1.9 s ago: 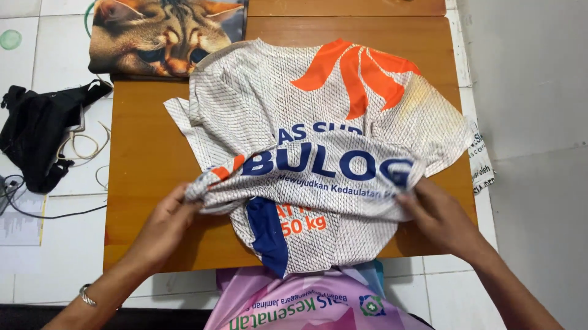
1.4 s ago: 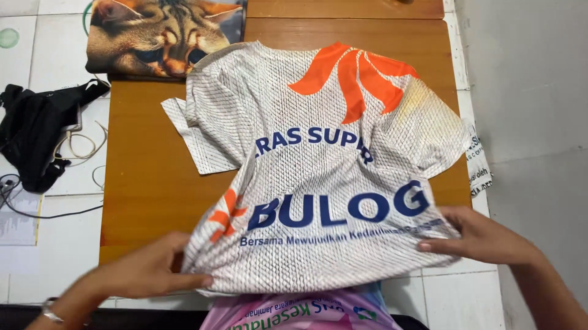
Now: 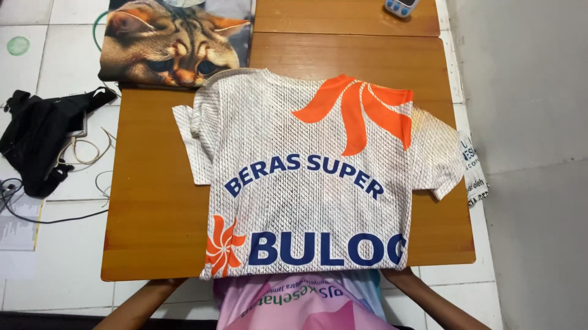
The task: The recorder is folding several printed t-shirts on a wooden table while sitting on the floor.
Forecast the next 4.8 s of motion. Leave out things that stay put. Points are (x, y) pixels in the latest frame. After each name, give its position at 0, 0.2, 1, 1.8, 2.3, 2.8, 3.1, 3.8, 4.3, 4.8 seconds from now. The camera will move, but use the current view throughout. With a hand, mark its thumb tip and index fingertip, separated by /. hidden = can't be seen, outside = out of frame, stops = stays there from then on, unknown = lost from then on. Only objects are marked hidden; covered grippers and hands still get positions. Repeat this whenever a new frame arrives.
white BULOG printed t-shirt: (308, 191) (304, 192) (307, 193) (306, 191) (302, 183) (303, 178) (296, 182) (288, 179) (293, 179) (299, 178)
right hand: (365, 263)/(363, 251) (374, 266)/(373, 253) (415, 124)/(421, 116) (419, 99)/(429, 81) (353, 66)/(361, 64) (363, 60)/(370, 59) (467, 80)/(468, 84) (428, 113)/(418, 122) (490, 85)/(490, 70) (436, 83)/(434, 72)

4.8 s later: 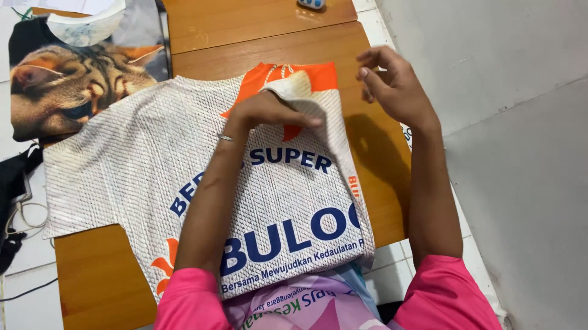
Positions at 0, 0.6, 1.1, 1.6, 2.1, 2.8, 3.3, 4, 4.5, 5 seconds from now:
left hand: (316, 123)/(311, 108) (310, 76)/(305, 47) (318, 103)/(307, 69) (296, 105)/(295, 69) (314, 145)/(321, 129) (336, 165)/(336, 99) (344, 128)/(327, 79) (135, 169)/(107, 155) (57, 177)/(54, 187) (60, 166)/(87, 187)
right hand: (360, 73)/(357, 63) (328, 149)/(341, 98) (361, 139)/(361, 106) (358, 149)/(358, 123) (366, 146)/(360, 127) (363, 151)/(365, 137) (336, 101)/(339, 86) (315, 103)/(329, 71) (148, 165)/(129, 139) (128, 141)/(111, 111)

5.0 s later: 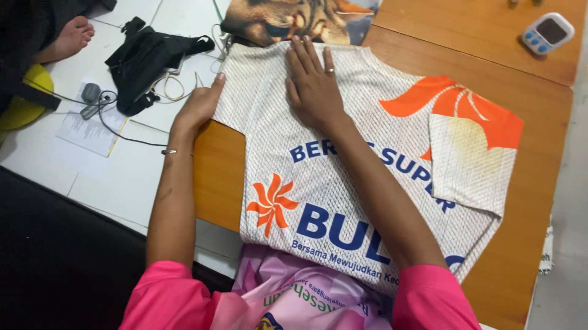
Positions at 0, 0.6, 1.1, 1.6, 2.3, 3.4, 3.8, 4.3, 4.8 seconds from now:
white BULOG printed t-shirt: (354, 186) (357, 189) (362, 190) (365, 188) (362, 187) (366, 191) (371, 170) (363, 178) (376, 192)
left hand: (223, 75)/(224, 101) (291, 119)/(297, 93) (299, 123)/(301, 109) (310, 144)/(313, 137) (262, 106)/(249, 100) (292, 41)/(284, 47) outside (295, 24)/(281, 10) (272, 188)/(249, 159)
right hand: (288, 82)/(290, 49) (291, 75)/(289, 53) (316, 68)/(318, 45) (354, 81)/(351, 65) (361, 85)/(361, 67) (544, 112)/(547, 114) outside (533, 105)/(552, 107) (490, 252)/(519, 249)

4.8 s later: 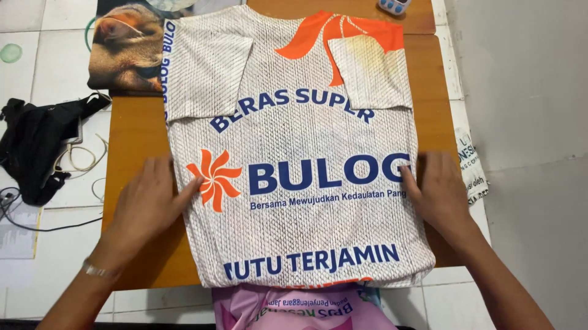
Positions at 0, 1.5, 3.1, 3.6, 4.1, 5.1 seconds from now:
white BULOG printed t-shirt: (294, 151) (286, 173) (290, 164) (291, 163) (302, 156) (302, 156)
left hand: (200, 179)/(170, 160) (171, 326)/(193, 306) unknown
right hand: (403, 169)/(422, 159) (427, 273)/(443, 284) (400, 254)/(385, 259) (408, 238)/(392, 237) (449, 299)/(449, 282) (387, 146)/(405, 115)

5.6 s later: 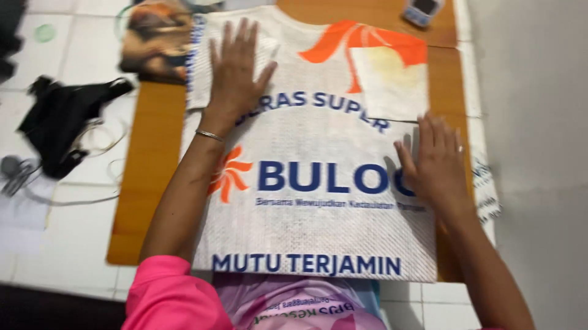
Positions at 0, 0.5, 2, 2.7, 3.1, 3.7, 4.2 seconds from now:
white BULOG printed t-shirt: (312, 154) (278, 151) (308, 164) (321, 162) (324, 161) (325, 156) (332, 156)
left hand: (279, 68)/(258, 24) (203, 64)/(166, 44) (279, 308)/(280, 252) (289, 321)/(296, 303) (285, 316)/(300, 297) (297, 304)/(301, 279) (246, 268)/(250, 251)
right hand: (395, 147)/(417, 122) (204, 51)/(200, 31) (261, 27)/(267, 18) (285, 44)/(291, 38) (286, 39)/(290, 37) (286, 38)/(289, 34) (296, 245)/(287, 208)

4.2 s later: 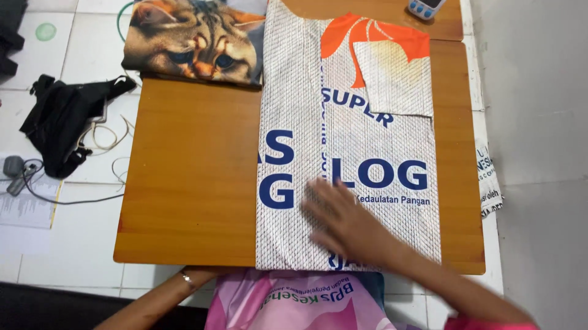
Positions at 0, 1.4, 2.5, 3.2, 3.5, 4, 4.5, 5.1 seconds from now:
white BULOG printed t-shirt: (345, 149) (352, 143) (352, 143) (339, 135) (340, 137) (352, 120) (365, 120) (348, 123)
left hand: (257, 260)/(261, 243) (308, 82)/(280, 43) (339, 60)/(340, 41) (424, 54)/(426, 46) (437, 54)/(433, 44) (452, 25)/(441, 17) outside (453, 30)/(455, 23)
right hand: (310, 235)/(302, 198) (320, 187)/(317, 153) (367, 159)/(380, 132) (386, 279)/(392, 263) (389, 262)/(388, 252) (397, 287)/(399, 284) (370, 276)/(384, 276) (377, 287)/(374, 282)

